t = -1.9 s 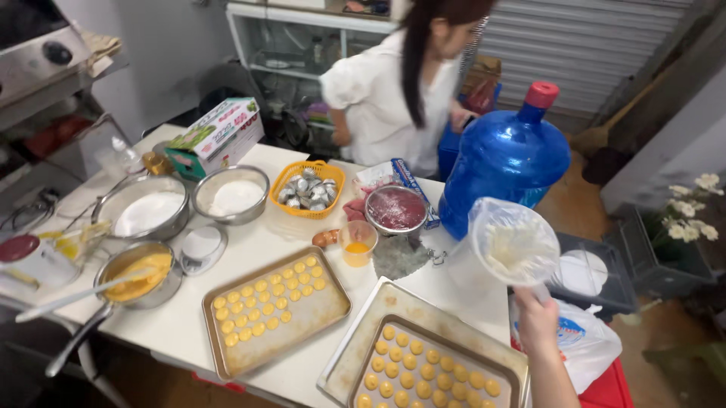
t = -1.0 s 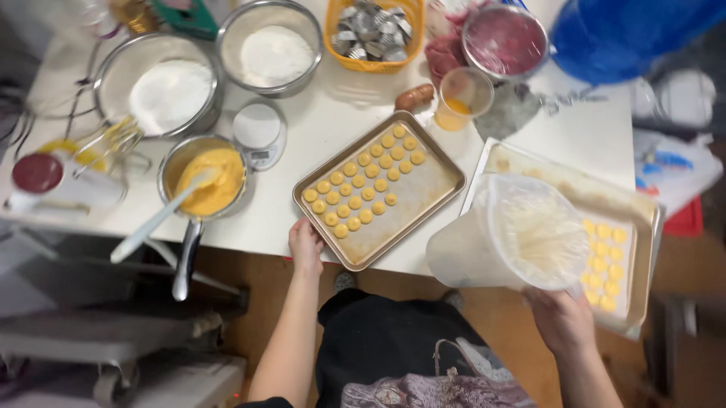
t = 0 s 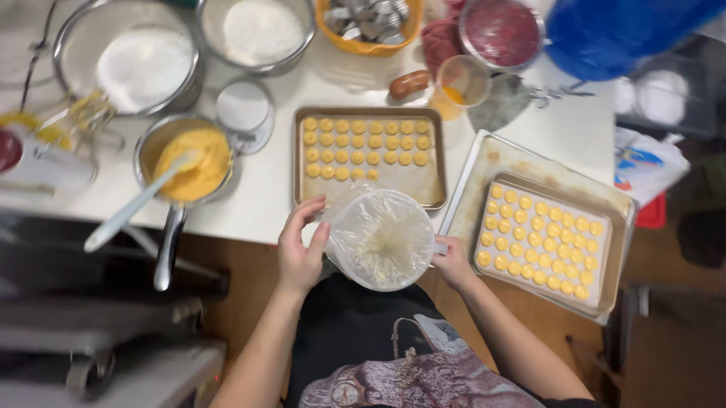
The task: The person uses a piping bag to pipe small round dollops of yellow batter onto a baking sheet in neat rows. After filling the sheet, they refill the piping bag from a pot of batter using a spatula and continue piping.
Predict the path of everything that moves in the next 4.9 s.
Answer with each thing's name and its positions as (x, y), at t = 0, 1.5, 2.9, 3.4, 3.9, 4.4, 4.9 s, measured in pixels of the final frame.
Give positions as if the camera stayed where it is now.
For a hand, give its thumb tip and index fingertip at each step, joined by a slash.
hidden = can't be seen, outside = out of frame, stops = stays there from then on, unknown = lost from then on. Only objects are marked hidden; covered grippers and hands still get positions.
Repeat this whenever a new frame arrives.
steel saucepan with black handle: (185, 160) (189, 160) (333, 147) (418, 151) (442, 179) (452, 175) (433, 146)
light blue silicone spatula: (142, 198) (142, 198) (457, 189) (497, 249) (546, 255) (438, 282) (459, 277)
left hand: (327, 222)/(322, 203) (210, 203)/(227, 216) (253, 286)/(234, 253) (308, 266)/(281, 240) (320, 261)/(302, 228) (341, 268)/(313, 247) (332, 249)/(304, 228)
right hand: (410, 247)/(405, 235) (236, 267)/(225, 276) (497, 268)/(515, 231) (579, 299)/(574, 250) (579, 305)/(599, 273) (455, 316)/(436, 308) (478, 322)/(466, 298)

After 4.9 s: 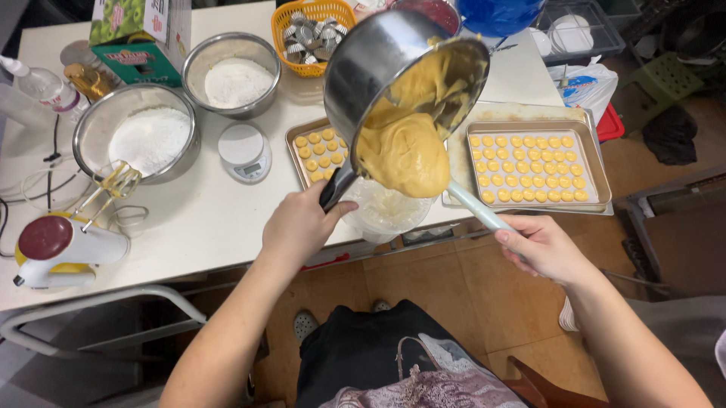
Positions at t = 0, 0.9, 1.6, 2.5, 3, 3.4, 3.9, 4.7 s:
steel saucepan with black handle: (405, 93) (393, 96) (389, 93) (393, 96) (376, 98) (384, 102) (373, 91) (385, 90)
light blue silicone spatula: (467, 199) (472, 212) (480, 196) (429, 179) (462, 217) (457, 126) (433, 161) (474, 87)
right hand: (500, 233)/(482, 223) (506, 246)/(504, 226) (514, 237)/(514, 214) (468, 229)/(460, 194) (520, 289)/(508, 247) (514, 184)/(503, 144) (484, 226)/(470, 189) (523, 132)/(524, 103)

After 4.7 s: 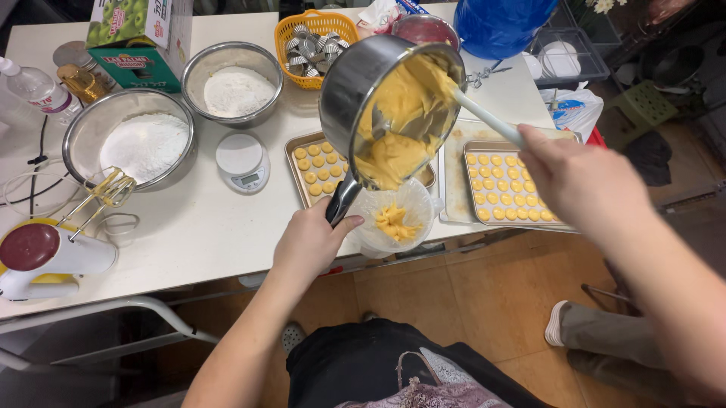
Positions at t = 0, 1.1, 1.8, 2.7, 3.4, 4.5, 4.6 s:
steel saucepan with black handle: (390, 111) (407, 108) (406, 107) (393, 102) (390, 109) (402, 107) (400, 107)
light blue silicone spatula: (476, 112) (457, 223) (456, 233) (475, 235) (466, 161) (462, 133) (459, 125)
left hand: (362, 217)/(338, 215) (372, 211)/(346, 209) (366, 214)/(336, 208) (360, 207)/(331, 207) (361, 216)/(337, 212) (386, 217)/(367, 215) (386, 218)/(368, 214)
right hand: (524, 158)/(525, 130) (497, 265)/(476, 251) (504, 280)/(500, 257) (527, 292)/(527, 265) (526, 245)/(526, 214) (512, 179)/(496, 171) (506, 168)/(494, 158)

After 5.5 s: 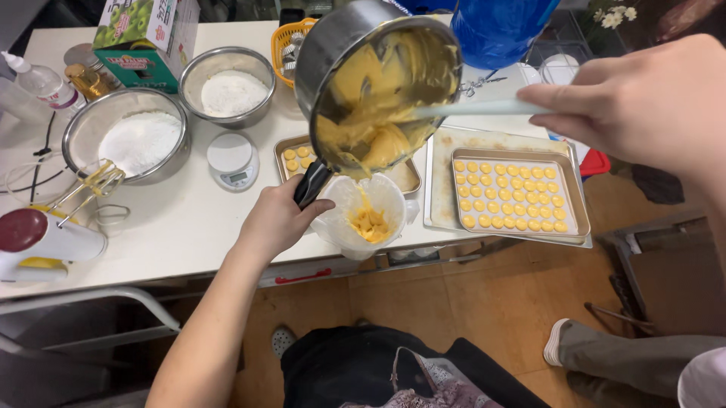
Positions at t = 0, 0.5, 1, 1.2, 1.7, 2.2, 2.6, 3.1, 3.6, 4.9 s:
steel saucepan with black handle: (380, 88) (402, 122) (377, 104) (388, 104) (385, 94) (385, 95) (403, 100) (388, 106) (380, 109) (337, 94)
light blue silicone spatula: (442, 111) (437, 107) (481, 87) (483, 80) (452, 99) (454, 144) (429, 200) (442, 217) (457, 217) (448, 223)
left hand: (332, 205)/(309, 201) (333, 221)/(312, 209) (323, 215)/(299, 206) (332, 216)/(306, 206) (333, 204)/(305, 195) (329, 206)/(302, 196) (341, 203)/(318, 188) (332, 197)/(306, 182) (332, 208)/(306, 199) (331, 200)/(309, 197)
right hand: (541, 119)/(529, 92) (512, 93)/(472, 88) (559, 106)/(545, 75) (538, 100)/(531, 75) (523, 115)/(516, 89) (499, 177)/(490, 156) (467, 224)/(450, 226) (496, 245)/(482, 233) (514, 254)/(511, 231) (499, 297)/(489, 258)

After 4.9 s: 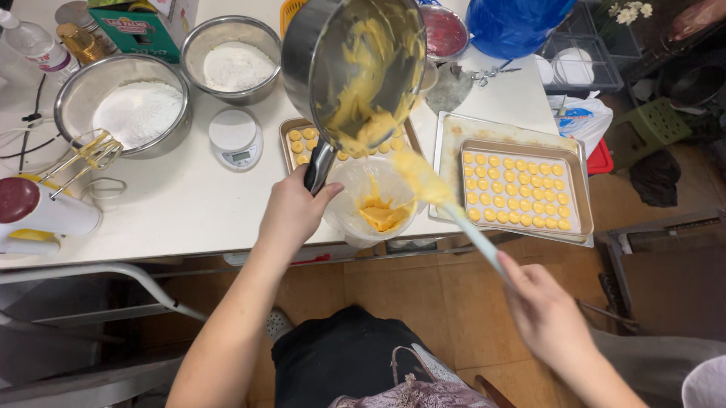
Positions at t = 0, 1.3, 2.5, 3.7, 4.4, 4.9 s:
steel saucepan with black handle: (355, 74) (381, 96) (373, 93) (382, 89) (393, 108) (393, 96)
light blue silicone spatula: (459, 216) (462, 137) (461, 228) (442, 225) (472, 172) (460, 114)
left hand: (342, 186)/(318, 182) (348, 205)/(321, 194) (341, 203)/(311, 189) (345, 201)/(316, 189) (351, 208)/(330, 202) (346, 193)/(324, 186)
right hand: (507, 293)/(500, 254) (519, 203)/(521, 183) (501, 279)/(499, 255) (490, 280)/(489, 260) (512, 251)/(510, 231) (512, 158)/(519, 140)

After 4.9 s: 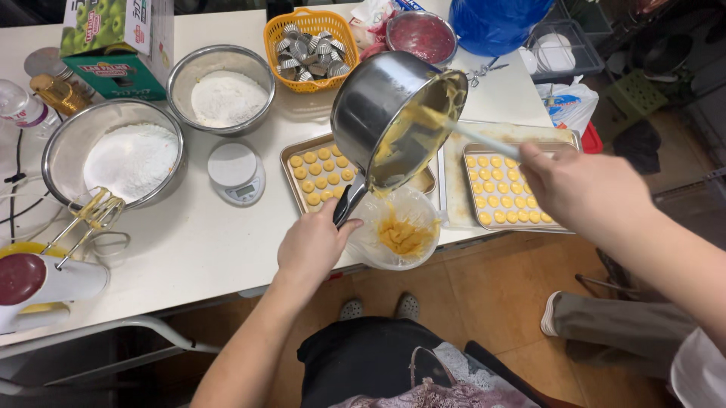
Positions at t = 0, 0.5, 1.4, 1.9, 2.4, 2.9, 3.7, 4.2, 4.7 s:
steel saucepan with black handle: (397, 120) (408, 118) (389, 129) (428, 137) (398, 113) (406, 135) (401, 124) (412, 132) (413, 140)
light blue silicone spatula: (467, 133) (430, 195) (459, 204) (446, 223) (456, 250) (452, 218) (468, 240) (456, 264) (432, 226)
left hand: (362, 223)/(337, 216) (370, 221)/(346, 212) (375, 229)/(358, 230) (388, 238)/(370, 234) (371, 224)/(354, 226) (373, 240)/(360, 236) (373, 232)/(359, 232) (385, 237)/(370, 238) (382, 245)/(366, 246)
right hand: (526, 173)/(529, 153) (475, 225)/(465, 225) (503, 277)/(483, 258) (489, 315)/(476, 264) (509, 356)/(494, 299) (491, 296)/(480, 273) (491, 326)/(497, 294) (479, 342)/(487, 312) (465, 288)/(446, 285)

